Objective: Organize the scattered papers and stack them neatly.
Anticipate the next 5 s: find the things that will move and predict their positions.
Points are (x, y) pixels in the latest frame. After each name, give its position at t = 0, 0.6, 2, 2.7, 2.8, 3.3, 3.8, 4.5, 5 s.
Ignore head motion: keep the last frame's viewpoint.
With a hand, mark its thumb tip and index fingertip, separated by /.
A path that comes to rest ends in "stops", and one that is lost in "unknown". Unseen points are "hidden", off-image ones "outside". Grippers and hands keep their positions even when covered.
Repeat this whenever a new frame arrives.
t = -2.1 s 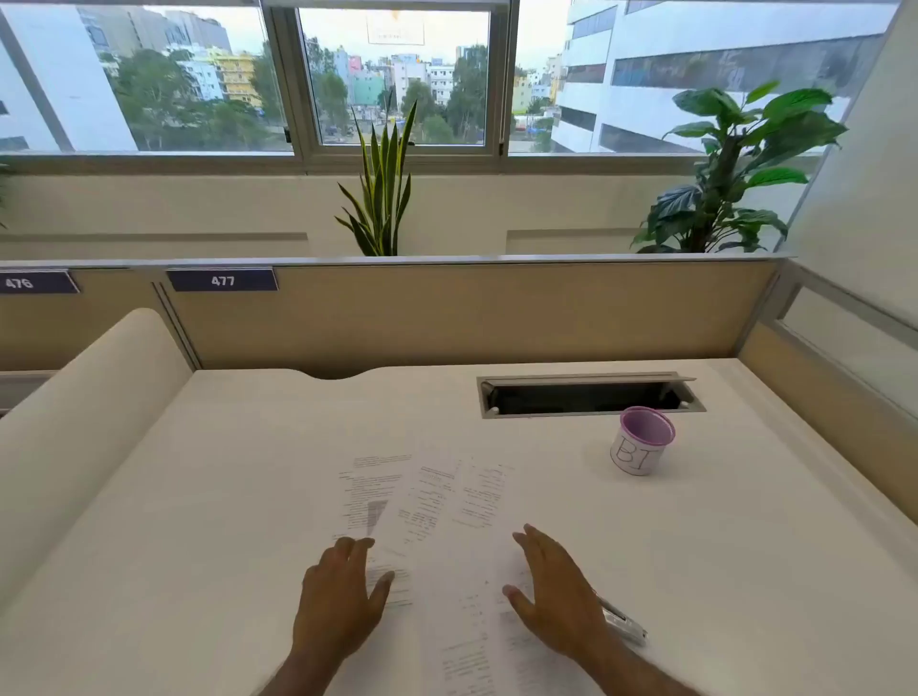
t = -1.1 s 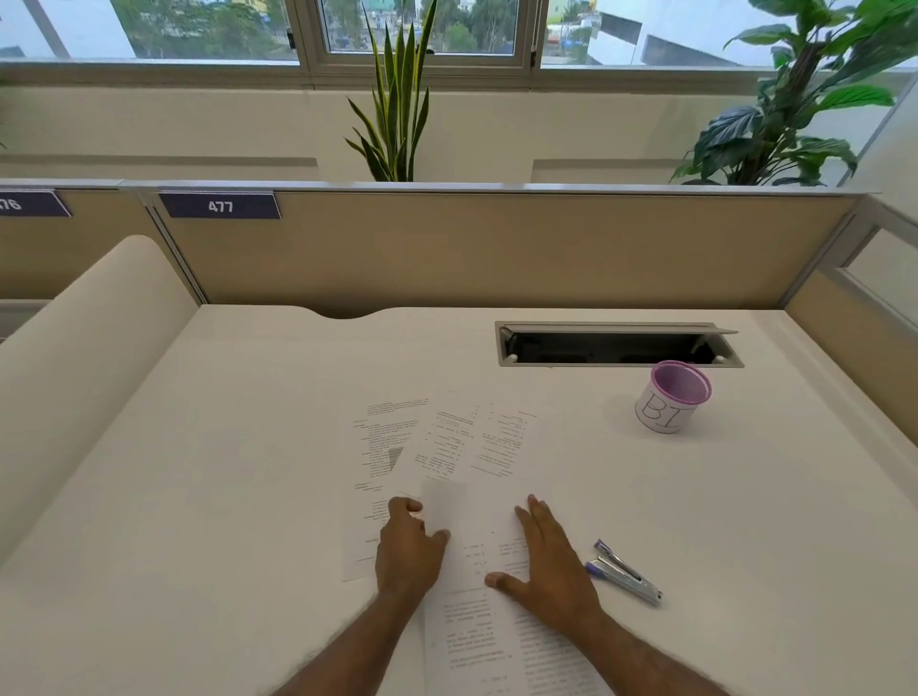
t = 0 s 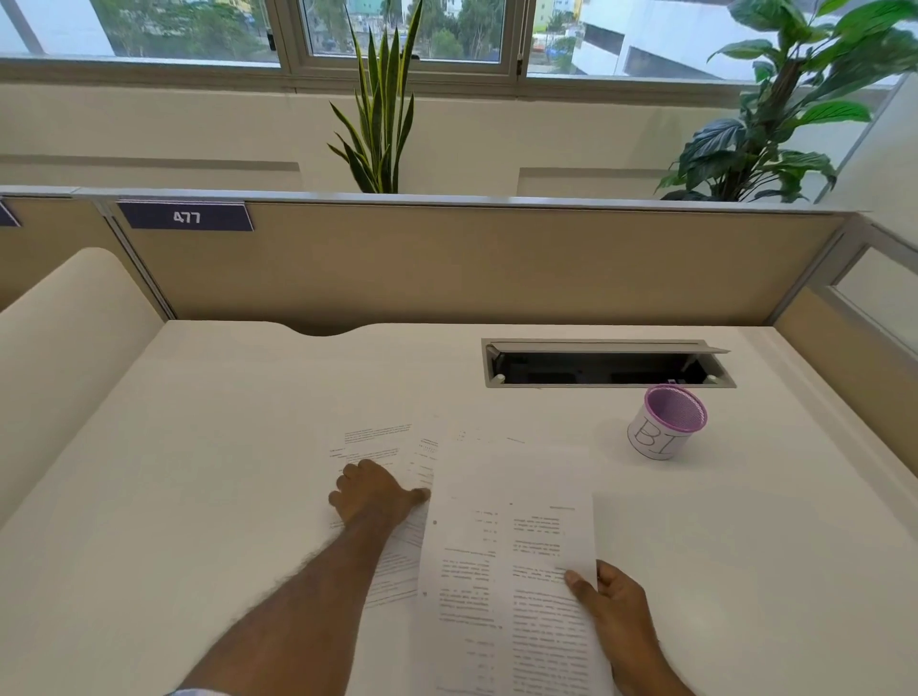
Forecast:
two-column printed sheet: (509, 574) (506, 542) (462, 583) (484, 541) (482, 539) (455, 566) (436, 579) (471, 512) (475, 548)
printed sheet with gray figure: (394, 552) (394, 552) (394, 552) (358, 537) (356, 541) (333, 585) hidden hidden hidden
left hand: (430, 487)/(366, 475) (415, 486)/(404, 479) (392, 583)/(402, 579) (371, 515)/(309, 510) (362, 520)/(319, 502) (363, 563)/(368, 544) (385, 569)/(382, 540) (401, 512)/(395, 485) (387, 522)/(405, 526)
right hand: (567, 580)/(562, 569) (559, 553)/(554, 543) (514, 564)/(513, 550) (539, 557)/(536, 540) (538, 554)/(533, 537) (511, 573)/(504, 557) (479, 573)/(506, 542) (531, 507)/(535, 493) (553, 543)/(536, 541)

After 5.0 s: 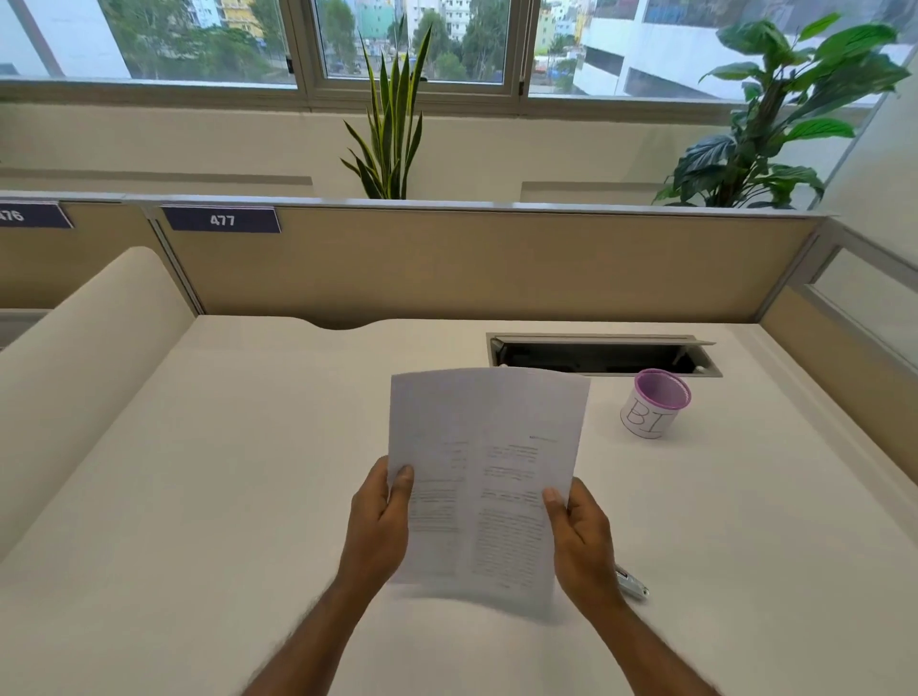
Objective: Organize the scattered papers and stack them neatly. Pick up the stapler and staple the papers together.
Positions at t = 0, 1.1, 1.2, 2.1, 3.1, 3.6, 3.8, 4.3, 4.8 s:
two-column printed sheet: (482, 488) (471, 568) (472, 570) (431, 587) (435, 594) (430, 592) (427, 591) (426, 583) (427, 582)
silver and blue stapler: (628, 583) hidden hidden (589, 559) (533, 476) (529, 488) (530, 488) (534, 488) (537, 486)
left hand: (406, 469)/(421, 474) (446, 470)/(450, 494) (450, 470)/(453, 496) (446, 466)/(449, 485) (467, 483)/(468, 498) (476, 489)/(474, 492) stops
right hand: (549, 491)/(534, 491) (495, 452)/(488, 428) (507, 447)/(493, 453) (570, 578)/(584, 537) (511, 493)/(504, 463) (505, 506)/(498, 482) stops

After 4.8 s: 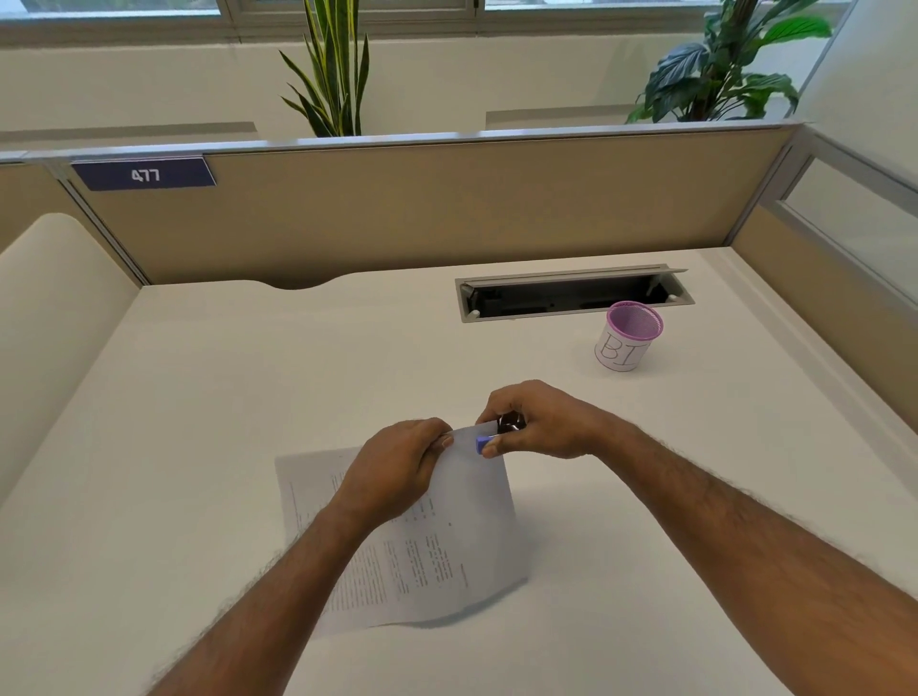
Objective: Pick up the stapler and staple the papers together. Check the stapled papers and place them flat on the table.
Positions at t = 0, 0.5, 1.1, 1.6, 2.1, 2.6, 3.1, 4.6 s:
two-column printed sheet: (406, 531) (436, 516) (471, 445) hidden hidden hidden (449, 390) (405, 341)
printed sheet with gray figure: hidden hidden hidden (408, 374) (398, 393) hidden hidden hidden
silver and blue stapler: (502, 429) (565, 465) (565, 470) (565, 470) (565, 470) (565, 470) (565, 470) hidden
left hand: (451, 436)/(452, 437) (408, 401)/(417, 427) (395, 381)/(415, 397) (500, 399)/(495, 363) (512, 412)/(488, 363) (461, 335)/(460, 324) (352, 275)/(370, 309) (357, 380)/(346, 370)
right hand: (482, 448)/(475, 433) (550, 482)/(558, 473) (589, 411)/(589, 400) (488, 340)/(476, 324) (516, 364)/(502, 337) (443, 409)/(449, 331) (492, 414)/(504, 382) (452, 385)/(457, 357)

